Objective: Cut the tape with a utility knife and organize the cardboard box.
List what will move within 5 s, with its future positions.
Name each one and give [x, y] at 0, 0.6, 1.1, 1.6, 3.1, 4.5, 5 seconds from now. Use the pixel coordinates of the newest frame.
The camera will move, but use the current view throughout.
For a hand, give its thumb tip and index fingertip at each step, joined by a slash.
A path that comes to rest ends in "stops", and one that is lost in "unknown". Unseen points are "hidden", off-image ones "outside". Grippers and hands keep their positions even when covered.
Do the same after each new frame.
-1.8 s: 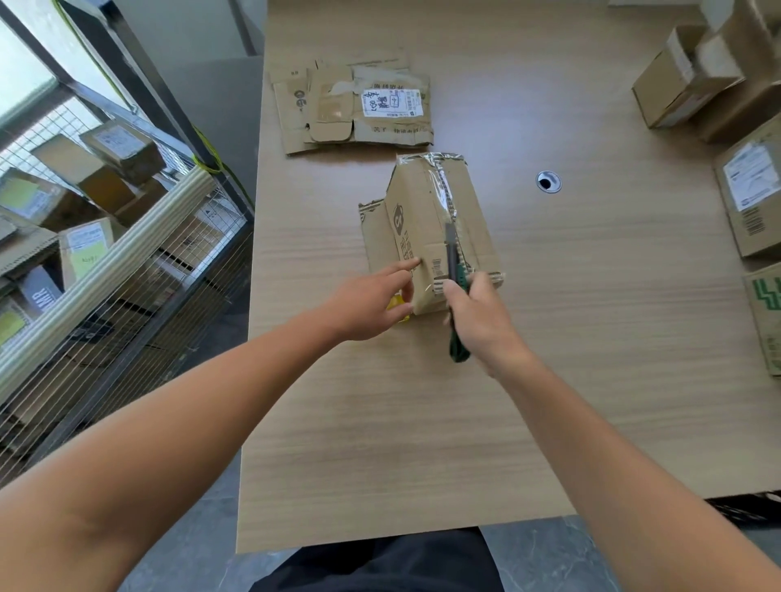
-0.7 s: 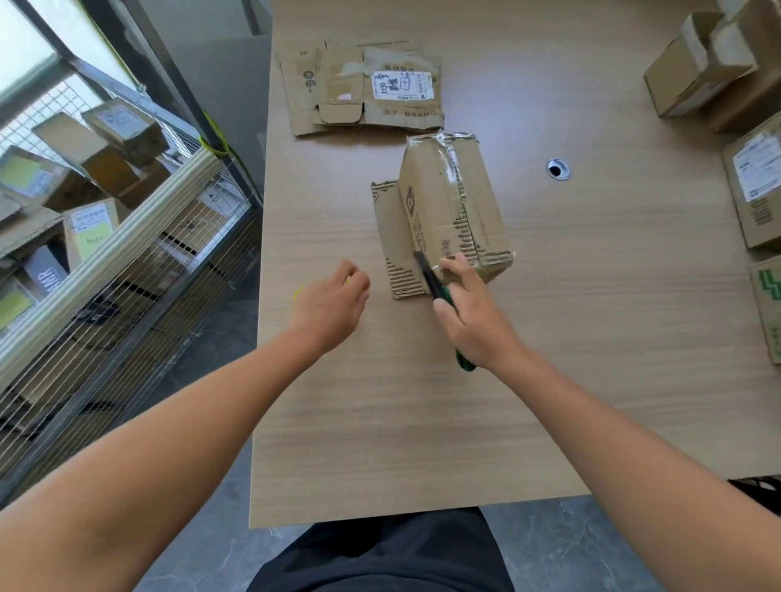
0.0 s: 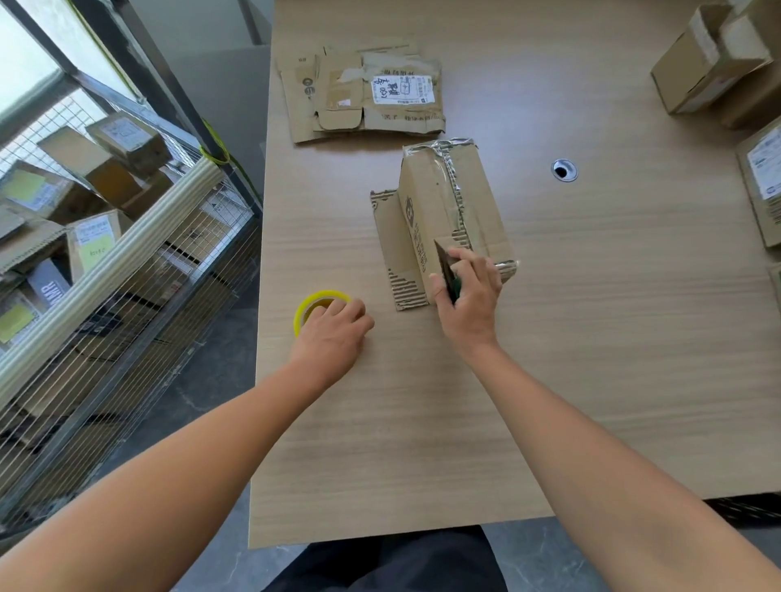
brown cardboard box with black logo: [445, 222] [458, 218] [458, 218] [457, 198] [484, 292] [477, 317] [639, 107]
green utility knife: [450, 278] [439, 342] [392, 376] stops
yellow tape roll: [322, 316] [336, 325] [327, 324] stops
left hand: [357, 336]/[362, 328] [339, 311]/[345, 292] [394, 302]/[389, 281] [474, 219]/[424, 209] [463, 289]/[458, 251] [455, 345]/[408, 291] [623, 92]/[617, 76]
right hand: [435, 275]/[447, 278] [426, 344]/[439, 344] [462, 341]/[465, 348] [500, 228]/[507, 211] [543, 292]/[536, 259] [515, 393]/[533, 293] [755, 142]/[773, 110]

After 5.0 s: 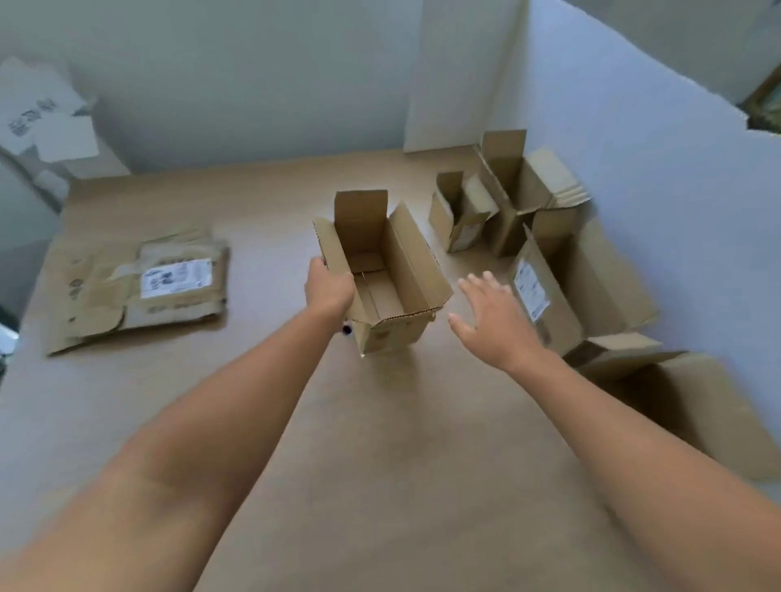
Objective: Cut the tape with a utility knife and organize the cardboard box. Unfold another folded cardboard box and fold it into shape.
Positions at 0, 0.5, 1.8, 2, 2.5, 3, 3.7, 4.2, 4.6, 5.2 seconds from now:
brown cardboard box with black logo: [381, 275] [435, 292] hidden hidden [492, 280] stops
small worn cardboard box with white label: [149, 284] [149, 284] [161, 289] [171, 292] [204, 318] [296, 517] [286, 559] [282, 553] [292, 566] [296, 573]
left hand: [343, 275]/[335, 262] [407, 299]/[404, 283] [108, 284]/[76, 286] [107, 277]/[61, 280] [155, 321]/[106, 296] [187, 559]/[207, 534] outside outside/[225, 575] outside/[228, 578] outside/[244, 587]
right hand: [451, 312]/[464, 278] [487, 293]/[497, 262] [177, 290]/[194, 260] [178, 274]/[196, 249] [205, 285]/[240, 261] [322, 554]/[321, 515] [323, 567]/[335, 539] [317, 540]/[322, 502] [332, 559]/[317, 526] [333, 563]/[338, 490]

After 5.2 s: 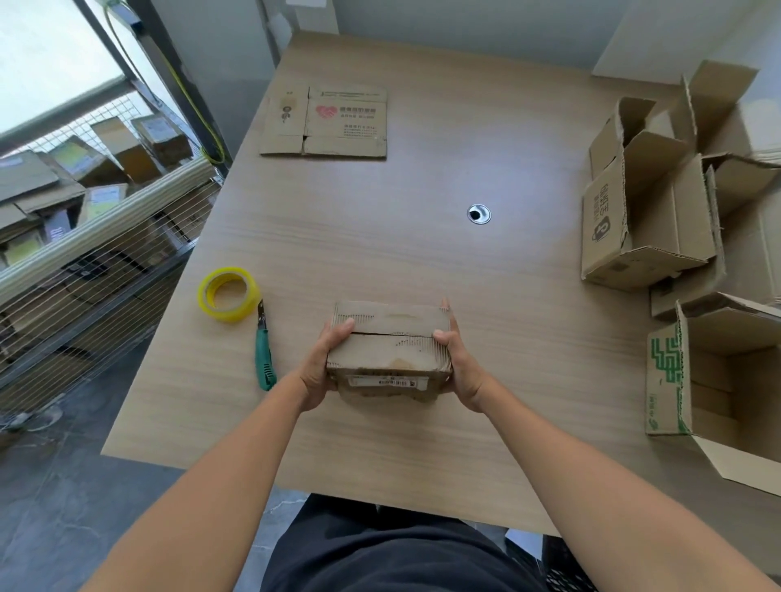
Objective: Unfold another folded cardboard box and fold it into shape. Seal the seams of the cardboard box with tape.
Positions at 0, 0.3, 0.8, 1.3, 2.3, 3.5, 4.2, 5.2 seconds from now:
yellow tape roll: [228, 294] [228, 294] [228, 294] [227, 291] [316, 270] [298, 290] [300, 290] [245, 295]
small worn cardboard box with white label: [390, 349] [390, 376] [372, 344] [321, 323] [338, 323] [331, 324] [333, 325] [321, 326]
left hand: [357, 326]/[364, 331] [362, 345]/[360, 340] [354, 319]/[340, 304] [237, 310]/[230, 302] [326, 298]/[315, 286] [316, 314]/[293, 302] [317, 314]/[291, 308] [259, 285]/[228, 288]
right hand: [435, 329]/[445, 302] [433, 359]/[433, 337] [380, 335]/[395, 298] [333, 317]/[345, 281] [345, 286]/[347, 286] [406, 308]/[402, 316] [394, 314]/[394, 325] [351, 290]/[385, 273]

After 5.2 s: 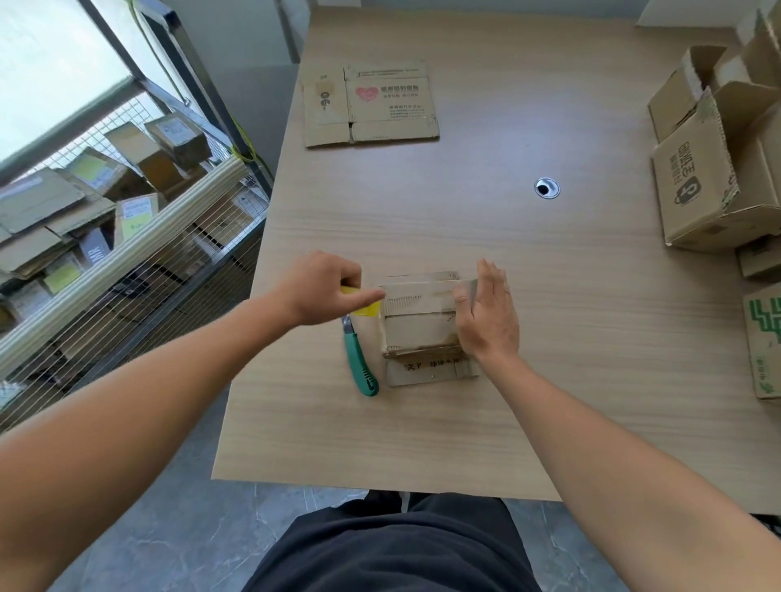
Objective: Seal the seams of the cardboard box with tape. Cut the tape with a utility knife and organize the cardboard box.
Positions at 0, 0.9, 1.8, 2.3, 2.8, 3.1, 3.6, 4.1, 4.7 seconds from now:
green utility knife: [358, 356] [358, 356] [354, 361] [442, 433] [384, 325] [380, 341] [382, 358] [380, 360] [433, 328]
yellow tape roll: [360, 302] [344, 332] hidden hidden [360, 324] [342, 324] [302, 312] [304, 292] [305, 313]
small worn cardboard box with white label: [425, 325] [419, 328] [437, 320] [436, 326] [434, 322] [425, 319] [425, 314] [423, 309] [431, 301]
left hand: [379, 290]/[342, 297] [364, 320]/[358, 324] [385, 314]/[408, 279] [390, 315]/[413, 281] [373, 314]/[373, 293] [355, 322]/[347, 317] [351, 333]/[341, 333] [321, 296]/[312, 278] [355, 307]/[352, 295]
right hand: [460, 284]/[483, 262] [435, 292]/[466, 257] [352, 395]/[365, 359] [433, 443]/[438, 450] [378, 325]/[401, 315] [379, 340]/[407, 311] [360, 350]/[396, 340] [366, 365]/[387, 390] [417, 329]/[430, 309]

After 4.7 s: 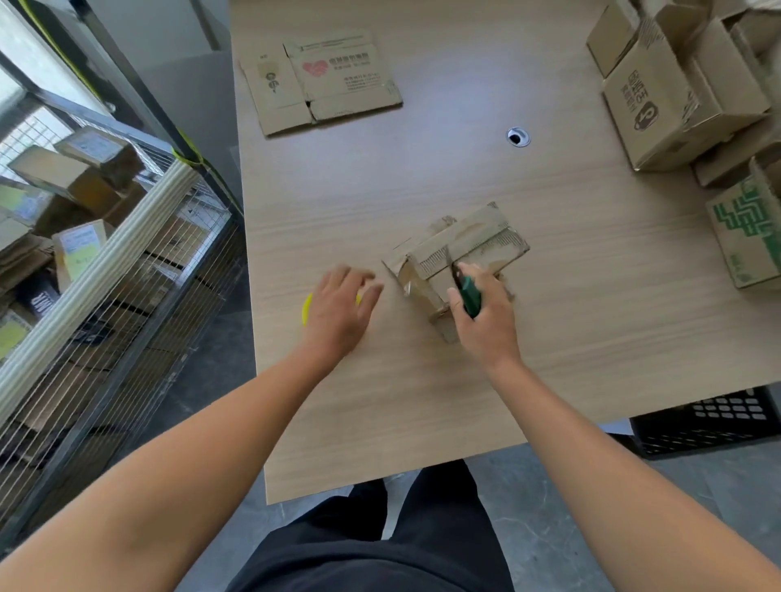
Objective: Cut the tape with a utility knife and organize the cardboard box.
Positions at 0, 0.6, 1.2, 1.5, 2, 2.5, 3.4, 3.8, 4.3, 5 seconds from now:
green utility knife: [466, 289] [482, 279] [464, 285] [480, 249] [505, 202] [515, 181] [509, 241] [471, 276] [463, 267] [462, 275]
yellow tape roll: [327, 308] [332, 305] [362, 275] [417, 219] [444, 191] [444, 192] [410, 257] [409, 251] [405, 258] [356, 260]
small worn cardboard box with white label: [458, 264] [465, 241] [435, 237] [449, 216] [475, 212] [464, 218] [447, 222] [444, 220] [437, 215] [433, 215]
left hand: [381, 288]/[370, 278] [449, 291]/[453, 267] [382, 302]/[367, 297] [430, 242]/[417, 226] [462, 221]/[454, 206] [466, 211]/[429, 198] [432, 255]/[427, 225] [432, 255]/[423, 225] [422, 254]/[418, 225] [379, 249]/[374, 218]
right hand: [450, 295]/[458, 272] [461, 279]/[464, 254] [464, 294]/[446, 256] [467, 261]/[453, 230] [486, 219]/[472, 192] [491, 194]/[498, 202] [484, 263]/[492, 265] [477, 259]/[464, 238] [460, 265]/[445, 235] [451, 251]/[449, 234]

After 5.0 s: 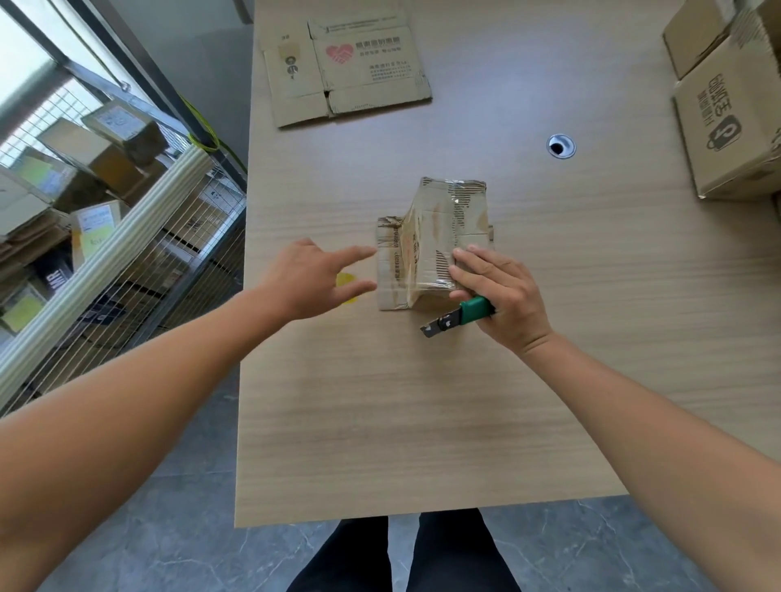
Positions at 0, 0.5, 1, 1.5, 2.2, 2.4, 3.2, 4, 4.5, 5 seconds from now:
green utility knife: [467, 312] [492, 289] [502, 267] [439, 306] [434, 293] [431, 290] [450, 319] [507, 277] [521, 267] [512, 263]
yellow tape roll: [345, 288] [374, 297] [356, 293] [361, 297] [372, 297] [371, 300] [349, 239] [365, 222] [406, 288] [402, 285]
small worn cardboard box with white label: [442, 242] [449, 231] [453, 234] [456, 235] [458, 226] [458, 226] [465, 239] [457, 254] [471, 276] [489, 264]
left hand: [373, 279]/[375, 238] [403, 275]/[435, 239] [401, 270]/[441, 238] [405, 276]/[441, 234] [407, 271]/[402, 270] [407, 279]/[399, 275] [360, 234]/[352, 236] [377, 207]/[367, 211] [414, 270]/[409, 265] [436, 270]/[431, 264]
right hand: [459, 284]/[457, 265] [485, 292]/[471, 254] [489, 274]/[496, 272] [440, 317]/[435, 327] [433, 301]/[436, 310] [429, 298]/[432, 308] [429, 324]/[449, 335] [508, 285]/[506, 271] [505, 277]/[517, 270] [493, 287]/[513, 262]

